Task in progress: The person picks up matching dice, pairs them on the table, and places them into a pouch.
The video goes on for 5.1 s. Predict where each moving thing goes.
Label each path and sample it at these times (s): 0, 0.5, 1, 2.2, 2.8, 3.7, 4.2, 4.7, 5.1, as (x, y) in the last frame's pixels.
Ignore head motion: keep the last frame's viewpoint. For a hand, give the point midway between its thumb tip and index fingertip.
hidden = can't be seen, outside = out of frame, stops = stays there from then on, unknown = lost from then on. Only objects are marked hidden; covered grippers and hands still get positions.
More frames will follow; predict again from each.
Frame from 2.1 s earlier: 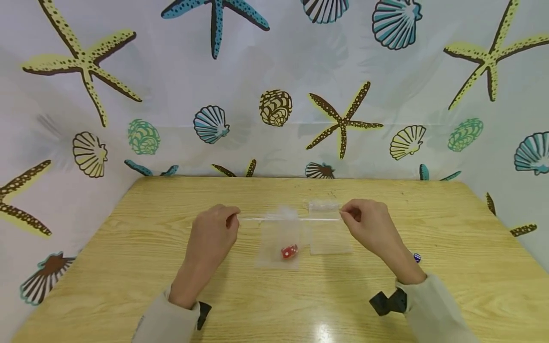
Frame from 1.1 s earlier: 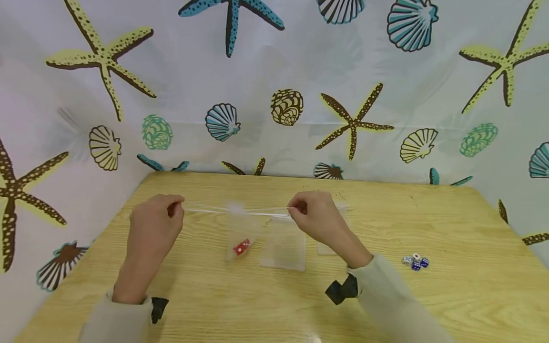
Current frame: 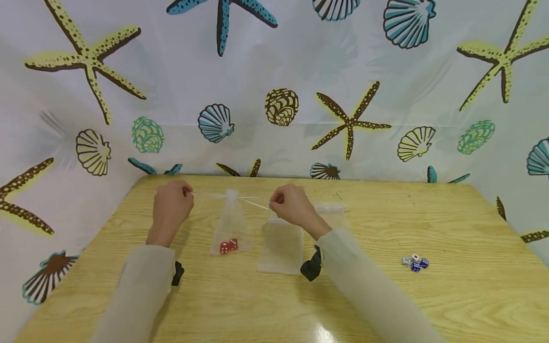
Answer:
sheer white drawstring pouch: (281, 247) (281, 247) (281, 247) (288, 243) (288, 232) stops
blue die: (415, 268) (415, 268) (415, 268) hidden hidden (417, 263) (418, 265) (410, 263) (388, 261)
left hand: (185, 190) (202, 212) (207, 208) (260, 253) (264, 243) stops
right hand: (255, 202) (242, 224) (260, 218) (370, 236) (379, 246) (385, 256) (387, 257) (381, 255) (361, 253)

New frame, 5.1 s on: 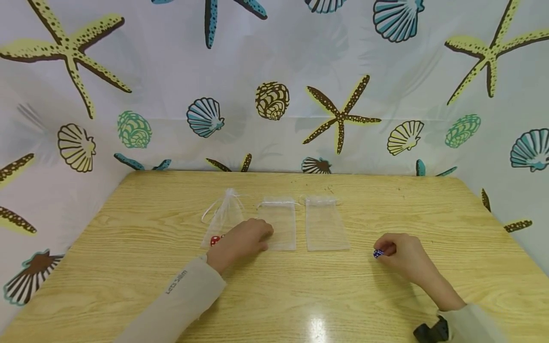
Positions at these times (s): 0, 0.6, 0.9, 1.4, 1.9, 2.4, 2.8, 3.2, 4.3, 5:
blue die: (377, 253) (315, 270) (291, 280) (286, 287) stops
blue die: hidden (416, 254) (416, 254) (416, 254) (416, 254) (416, 254) (416, 254) (416, 254) (408, 256) (363, 258)
right hand: (351, 246) (297, 261) (275, 271) (270, 278) (299, 265) (342, 253) (373, 251) (392, 247) (380, 249) (338, 253)

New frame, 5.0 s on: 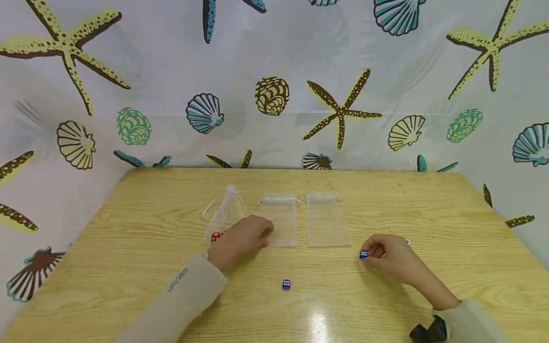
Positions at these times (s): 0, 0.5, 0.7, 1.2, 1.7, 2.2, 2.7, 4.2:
blue die: (364, 254) (328, 264) (316, 270) (299, 281) (296, 287) stops
right hand: (339, 249) (310, 257) (300, 262) (284, 273) (281, 277) stops

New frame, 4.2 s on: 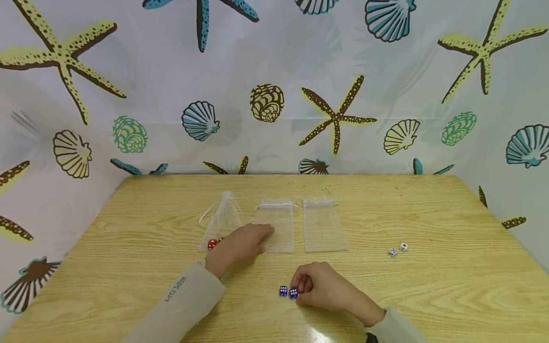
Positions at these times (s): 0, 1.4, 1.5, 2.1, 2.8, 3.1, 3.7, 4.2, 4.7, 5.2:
sheer white drawstring pouch: (275, 226) (276, 228) (276, 229) (278, 240) (290, 215) (294, 214) (306, 219) (310, 231) (301, 232) (292, 240)
left hand: (256, 234) (255, 235) (255, 234) (251, 239) (260, 218) (264, 218) (275, 223) (270, 224) (261, 211) (263, 209)
right hand: (280, 283) (298, 242) (299, 239) (298, 221) (299, 204) (304, 198) (305, 198) (308, 199) (298, 205) (288, 211)

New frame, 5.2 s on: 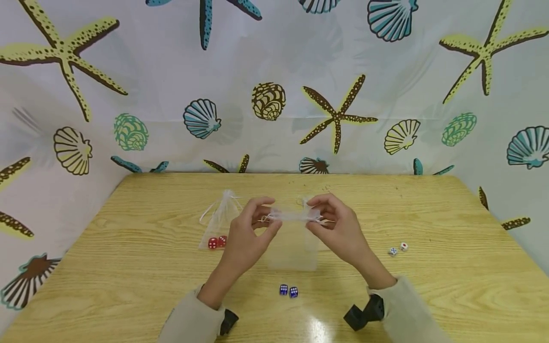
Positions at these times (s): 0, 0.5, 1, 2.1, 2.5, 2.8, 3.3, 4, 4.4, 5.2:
blue die: (293, 292) (293, 292) (293, 292) (293, 292) (293, 292) (293, 292) (293, 292) (293, 291) (293, 293) (299, 272)
left hand: (264, 207) (266, 212) (270, 218) stops
right hand: (290, 210) (287, 216) (289, 214) (282, 221) (281, 221) (289, 220) (292, 247) (275, 278) (277, 282) (283, 264)

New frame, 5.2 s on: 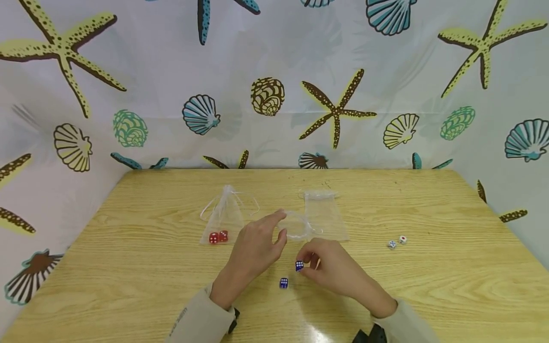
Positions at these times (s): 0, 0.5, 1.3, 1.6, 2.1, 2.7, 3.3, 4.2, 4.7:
blue die: (299, 266) (307, 233) (300, 229) (292, 223) stops
right hand: (283, 259) (288, 229) (286, 222) (286, 221) (286, 222) (292, 231) (279, 255) (268, 275) (268, 274)

